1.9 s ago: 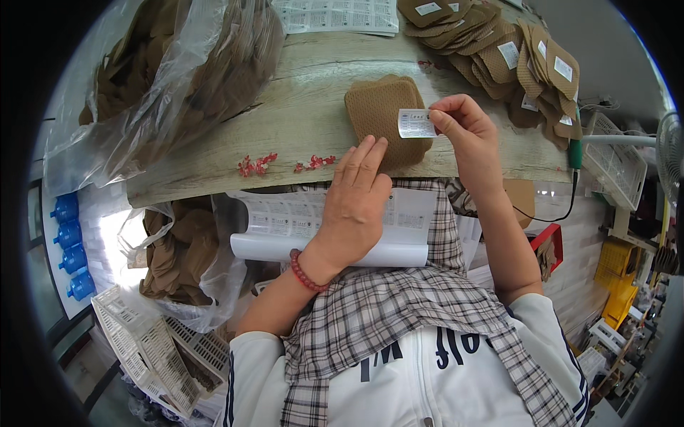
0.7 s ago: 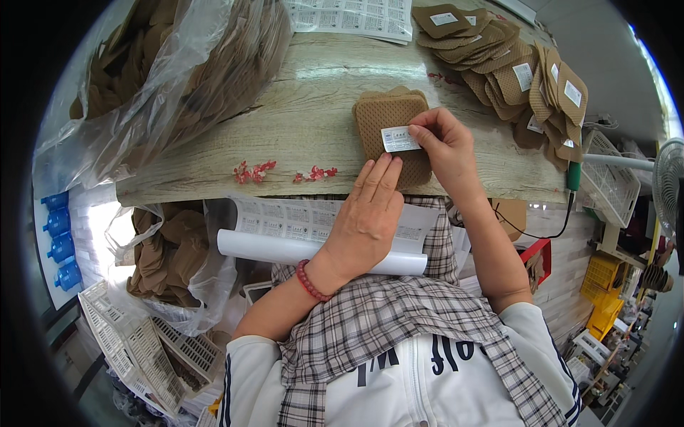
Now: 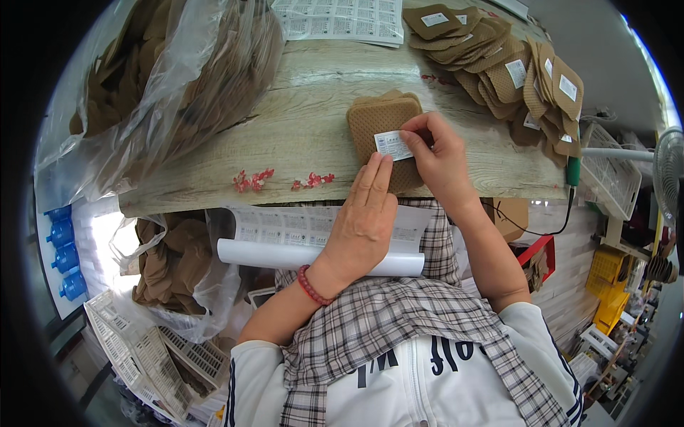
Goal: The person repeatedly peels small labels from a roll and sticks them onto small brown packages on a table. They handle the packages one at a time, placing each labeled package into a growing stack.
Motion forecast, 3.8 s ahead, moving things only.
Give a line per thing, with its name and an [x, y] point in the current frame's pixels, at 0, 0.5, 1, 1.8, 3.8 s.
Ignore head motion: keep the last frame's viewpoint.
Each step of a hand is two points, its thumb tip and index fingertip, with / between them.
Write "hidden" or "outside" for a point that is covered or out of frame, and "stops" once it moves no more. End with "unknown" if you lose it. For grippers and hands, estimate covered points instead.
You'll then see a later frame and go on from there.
white roll of label sheet: [321, 243] [321, 243] [321, 243] [321, 243] [375, 266]
brown mesh pad: [387, 143] [387, 143] [390, 138] [410, 121] [490, 166]
small white printed label: [393, 145] [393, 144] [393, 139] [417, 116] [493, 166]
left hand: [386, 210]/[385, 204] [389, 200]/[388, 202] [390, 194]/[387, 195] [389, 204]/[389, 199] [392, 206]/[387, 210]
right hand: [404, 134]/[408, 130] [420, 124]/[424, 103] [415, 116]/[421, 112] [435, 98]/[440, 90] [410, 226]/[413, 223]

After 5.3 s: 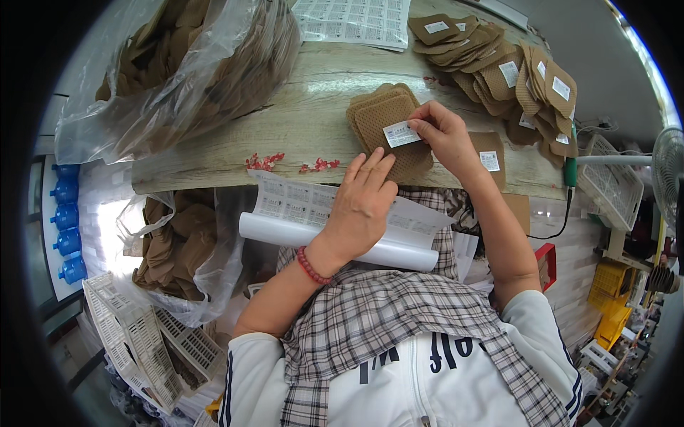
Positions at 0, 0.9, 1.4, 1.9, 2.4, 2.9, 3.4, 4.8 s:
white roll of label sheet: [340, 226] [340, 226] [340, 226] [340, 226] [340, 226] [352, 243] [379, 250] [369, 228]
brown mesh pad: [393, 137] [393, 137] [393, 137] [393, 137] [395, 130] [482, 130] [485, 138] [485, 138]
small white printed label: [402, 133] [400, 134] [397, 137] [400, 137] [399, 131] [485, 131] [487, 138] [487, 138]
right hand: [411, 122]/[412, 122] [407, 124]/[411, 122] [404, 130]/[408, 110] [418, 108]/[419, 101] [405, 130]/[423, 116] [493, 134]/[497, 132] [410, 208]/[413, 200] [407, 112]/[411, 113]

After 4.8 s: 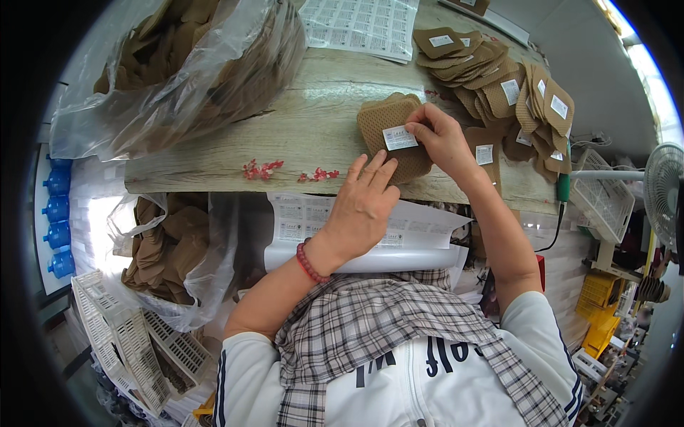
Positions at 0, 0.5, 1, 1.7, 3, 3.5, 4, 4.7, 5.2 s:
white roll of label sheet: [366, 241] [366, 241] [366, 241] [366, 241] [366, 241] [380, 252] [374, 252] [376, 248] [374, 229]
brown mesh pad: [394, 140] [394, 140] [394, 140] [394, 140] [438, 116] [487, 156] stops
small white printed label: [400, 137] [399, 139] [399, 138] [394, 141] [439, 115] [488, 155] stops
left hand: [387, 199]/[386, 199] [386, 199]/[387, 200] [387, 198]/[387, 199] [387, 192]/[386, 193] [388, 181]/[386, 181] [388, 200]/[384, 198] [369, 204]/[378, 198] [372, 204]/[377, 200] [370, 190]/[369, 190]
right hand: [409, 125]/[412, 126] [407, 126]/[410, 127] [406, 127]/[410, 125] [405, 131]/[406, 116] [468, 108]/[474, 101] [414, 205]/[421, 203] [402, 211]/[404, 205] [392, 212]/[396, 212] [443, 184]/[444, 182]

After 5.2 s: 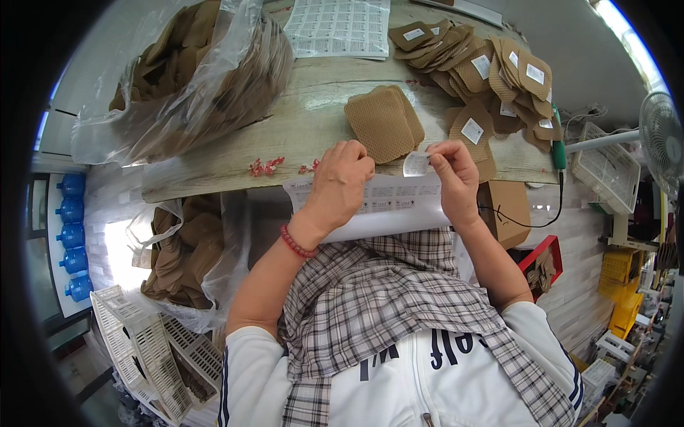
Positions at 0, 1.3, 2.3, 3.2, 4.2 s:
white roll of label sheet: [371, 208] [384, 217] [384, 217] [384, 217] [387, 223]
brown mesh pad: [379, 127] [379, 127] [379, 127] [382, 119] [473, 139]
small white printed label: [419, 163] [386, 126] [380, 126] [385, 120] [475, 140]
left hand: [362, 172]/[362, 173] [378, 177]/[381, 177] [382, 176]/[379, 177] [376, 169]/[373, 172] [375, 177]/[371, 183]
right hand: [427, 156]/[428, 155] [393, 116]/[397, 114] [389, 120]/[392, 108] [401, 102]/[405, 101] [393, 189]/[398, 181]

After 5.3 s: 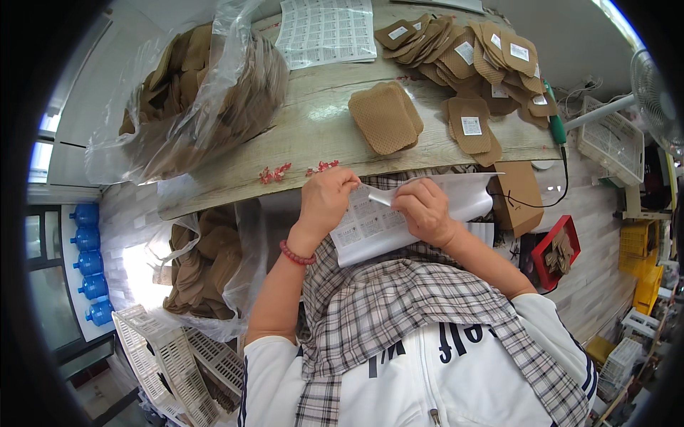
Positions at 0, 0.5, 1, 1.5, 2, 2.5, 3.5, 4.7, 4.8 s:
white roll of label sheet: [400, 221] [404, 205] [404, 205] [404, 205] [404, 205] [404, 205] [404, 205] [403, 220] [402, 220]
brown mesh pad: [383, 118] [383, 118] [383, 118] [383, 118] [383, 118] [383, 118] [383, 120] [470, 118] [470, 118]
small white printed label: [382, 197] [401, 123] [394, 124] [393, 124] [388, 124] [386, 127] [386, 121] [472, 118] [472, 118]
left hand: [354, 182]/[353, 180] [366, 169]/[370, 168] [368, 169]/[374, 167] [370, 168]/[374, 166] [374, 165]/[375, 163] [373, 163]/[377, 162] [374, 161]/[377, 163] [367, 180]/[371, 179] [369, 178]/[372, 180]
right hand: [402, 199]/[402, 199] [407, 110]/[410, 111] [395, 110]/[400, 109] [394, 111]/[399, 108] [394, 111]/[398, 109] [392, 116]/[397, 110] [401, 104]/[402, 101] [380, 183]/[383, 177] [378, 184]/[382, 180]

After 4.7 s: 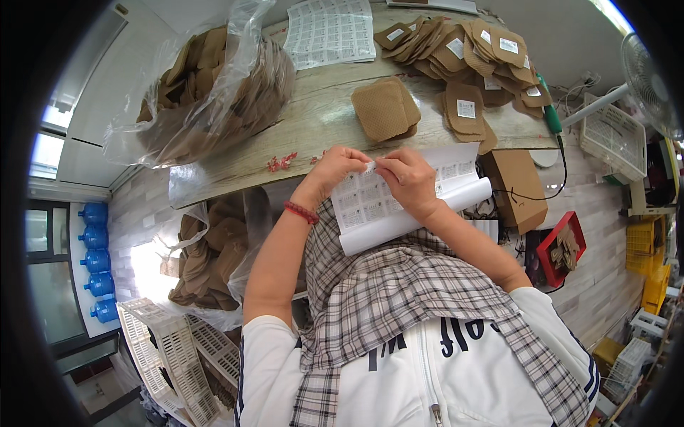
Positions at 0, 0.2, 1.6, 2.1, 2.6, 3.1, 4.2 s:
white roll of label sheet: [402, 202] [401, 202] [407, 197] [411, 189] stops
left hand: [368, 167]/[372, 167] [370, 165]/[372, 168] [370, 157]/[368, 159] [380, 151]/[379, 151] stops
right hand: [379, 169]/[382, 163] [378, 170]/[381, 165] [395, 165]/[397, 161] [395, 101]/[396, 88] [396, 103]/[396, 91] [396, 103]/[395, 91] [395, 104]/[390, 81]

